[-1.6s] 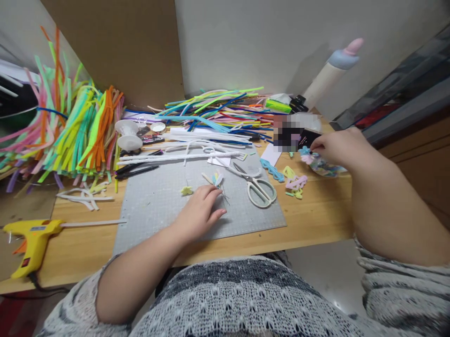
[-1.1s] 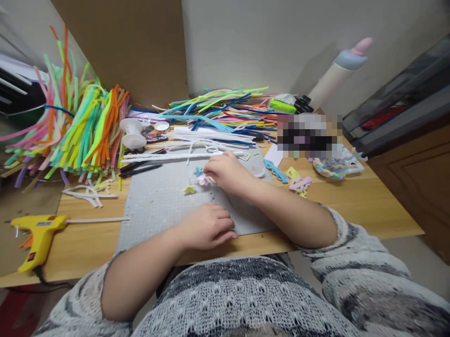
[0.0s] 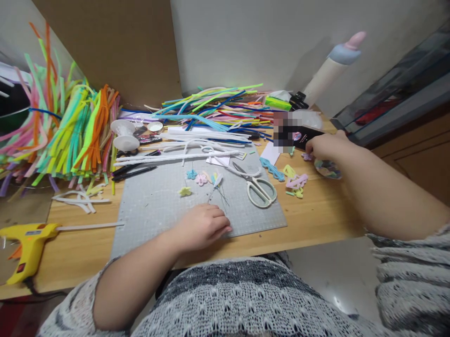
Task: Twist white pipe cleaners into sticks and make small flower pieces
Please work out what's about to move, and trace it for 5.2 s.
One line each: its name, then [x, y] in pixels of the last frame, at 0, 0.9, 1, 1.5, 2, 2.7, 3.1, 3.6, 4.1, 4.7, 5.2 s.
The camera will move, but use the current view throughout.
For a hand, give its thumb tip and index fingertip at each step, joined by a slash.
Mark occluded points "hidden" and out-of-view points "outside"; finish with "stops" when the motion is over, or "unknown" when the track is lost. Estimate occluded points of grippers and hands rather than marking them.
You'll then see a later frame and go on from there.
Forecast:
blue pipe-cleaner flower: [192, 174] [192, 174] [192, 174] [192, 174] [192, 174] [192, 174] [192, 174] [192, 175] [192, 176] [200, 183] [206, 188]
pink pipe-cleaner flower: [202, 179] [202, 179] [202, 179] [202, 179] [202, 179] [202, 179] [202, 182] [193, 193] stops
mint green pipe-cleaner flower: hidden [299, 152] [299, 157] [187, 186] [161, 182] [167, 193] [174, 191] [182, 187] [173, 191] [161, 195] [164, 193]
purple pipe-cleaner flower: [307, 156] [305, 155] [306, 158] [248, 168] [185, 180] [169, 197] [175, 192] hidden hidden [172, 194] [172, 194]
left hand: [232, 230]/[227, 229] [232, 230]/[228, 230] [232, 230]/[228, 229] [178, 177]/[178, 163] [155, 166]/[153, 164] [161, 172]/[162, 169] [175, 193]/[174, 189] [182, 194]/[183, 184] [185, 191]/[185, 191] [146, 171]/[148, 170] [162, 184]/[169, 178]
right hand: [309, 156]/[309, 154] [303, 149]/[302, 149] [307, 154]/[303, 155] [194, 183]/[191, 184] [188, 171]/[179, 171] [169, 160]/[166, 164] [200, 182]/[200, 182] [189, 189]/[185, 186] [196, 173]/[193, 171] [202, 186]/[193, 184] [214, 185]/[200, 177]

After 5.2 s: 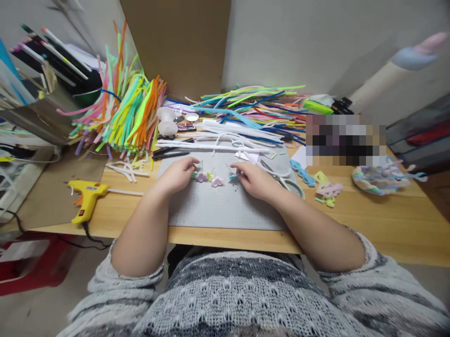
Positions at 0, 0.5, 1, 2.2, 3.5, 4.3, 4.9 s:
short white pipe cleaner: hidden hidden [125, 170] [241, 196] [238, 214] [241, 182] [237, 189]
right hand: [242, 177]/[229, 167] [260, 176]/[251, 174] [256, 177]/[246, 178] [242, 201]/[234, 202] [246, 215]/[243, 219] [248, 185]/[242, 185] [245, 190]/[241, 187]

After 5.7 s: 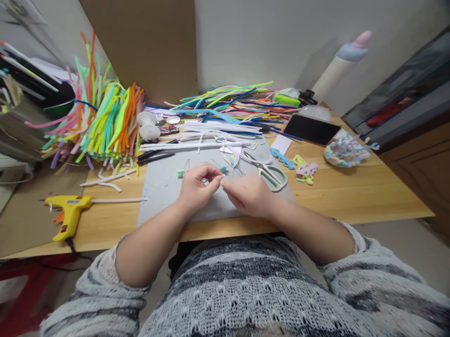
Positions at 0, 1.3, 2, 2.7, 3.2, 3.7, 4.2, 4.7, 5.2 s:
short white pipe cleaner: [222, 181] [227, 182] [224, 177] [228, 183] [226, 181] [233, 199] [231, 220] [222, 227] [225, 222]
left hand: [221, 178]/[221, 180] [224, 183]/[225, 185] [223, 178]/[221, 178] [223, 185]/[227, 186] [223, 188]/[230, 185] [233, 200]/[236, 196] [235, 220]/[238, 222] [228, 219]/[222, 227] [223, 206]/[227, 208]
right hand: [229, 188]/[224, 190] [232, 188]/[227, 190] [224, 190]/[227, 196] [228, 180]/[228, 182] [229, 184]/[228, 184] [237, 200]/[233, 202] [237, 223]/[234, 224] [229, 221]/[227, 223] [229, 210]/[231, 210]

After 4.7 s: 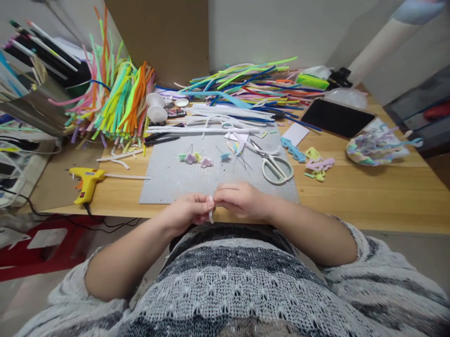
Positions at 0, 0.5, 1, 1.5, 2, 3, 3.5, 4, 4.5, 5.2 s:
short white pipe cleaner: [211, 212] [213, 207] [213, 187] [218, 203] [214, 193] [216, 195] [221, 192] [224, 185] [223, 171] [216, 169]
white-handled scissors: [267, 158] [267, 158] [267, 158] [267, 158] [267, 158] [267, 158] [267, 158] [267, 158] [271, 152] [278, 177]
left hand: [218, 204]/[212, 211] [214, 192]/[217, 194] [212, 187]/[211, 191] [218, 200]/[218, 201] [214, 192]/[213, 194] [215, 188]/[215, 193] [221, 199]/[221, 196] [218, 190]/[216, 191] [220, 182]/[218, 183] [220, 180]/[218, 179]
right hand: [217, 206]/[216, 208] [218, 195]/[221, 196] [218, 196]/[219, 198] [219, 203]/[220, 203] [218, 196]/[218, 199] [219, 198]/[217, 198] [221, 198]/[221, 194] [247, 172]/[248, 173] [275, 165]/[277, 166] [294, 181]/[271, 197]

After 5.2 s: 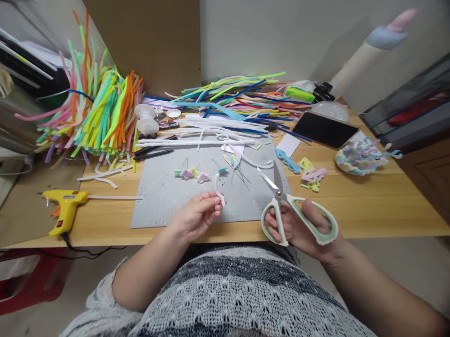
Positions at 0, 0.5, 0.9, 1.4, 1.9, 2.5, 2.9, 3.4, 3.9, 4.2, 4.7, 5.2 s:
short white pipe cleaner: [218, 190] [223, 181] [220, 182] [231, 187] [233, 187] [243, 185] stops
white-handled scissors: [284, 198] [254, 218] [252, 220] [248, 219] [245, 220] [247, 223] [271, 208] [277, 202] stops
left hand: [222, 200]/[219, 198] [229, 193]/[225, 197] [227, 196]/[223, 197] [233, 205]/[225, 207] [229, 201]/[227, 204] [231, 203]/[229, 206] [205, 206]/[203, 205] [185, 204]/[188, 206] [186, 202]/[186, 205] [184, 203]/[186, 206] [183, 206]/[188, 207] [181, 207]/[187, 208]
right hand: [300, 201]/[275, 216] [253, 230]/[260, 220] [250, 228]/[256, 221] [245, 227]/[253, 222] [244, 226]/[251, 225] [245, 228]/[252, 230] [262, 217]/[276, 218] [276, 210]/[287, 212] stops

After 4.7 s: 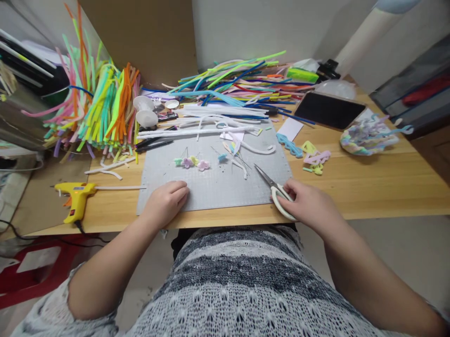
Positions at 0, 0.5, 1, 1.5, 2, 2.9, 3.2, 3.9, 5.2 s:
short white pipe cleaner: [242, 168] [242, 168] [242, 168] [242, 168] [241, 166] [221, 184] [220, 185] [211, 176] [228, 201]
white-handled scissors: [274, 186] [274, 185] [273, 186] [275, 177] stops
left hand: [185, 193]/[189, 195] [183, 194]/[188, 195] [189, 199]/[190, 198] [186, 197]/[189, 196] [189, 191]/[190, 193] [229, 186]/[226, 189] [224, 185]/[222, 189] [220, 185]/[216, 189] [226, 201]/[225, 203]
right hand: [277, 196]/[287, 199] [277, 196]/[287, 198] [276, 196]/[286, 199] [283, 184]/[284, 180] [245, 176]/[249, 175] [226, 190]/[227, 196] [228, 192]/[230, 202] [264, 171]/[268, 177] [234, 204]/[229, 207]

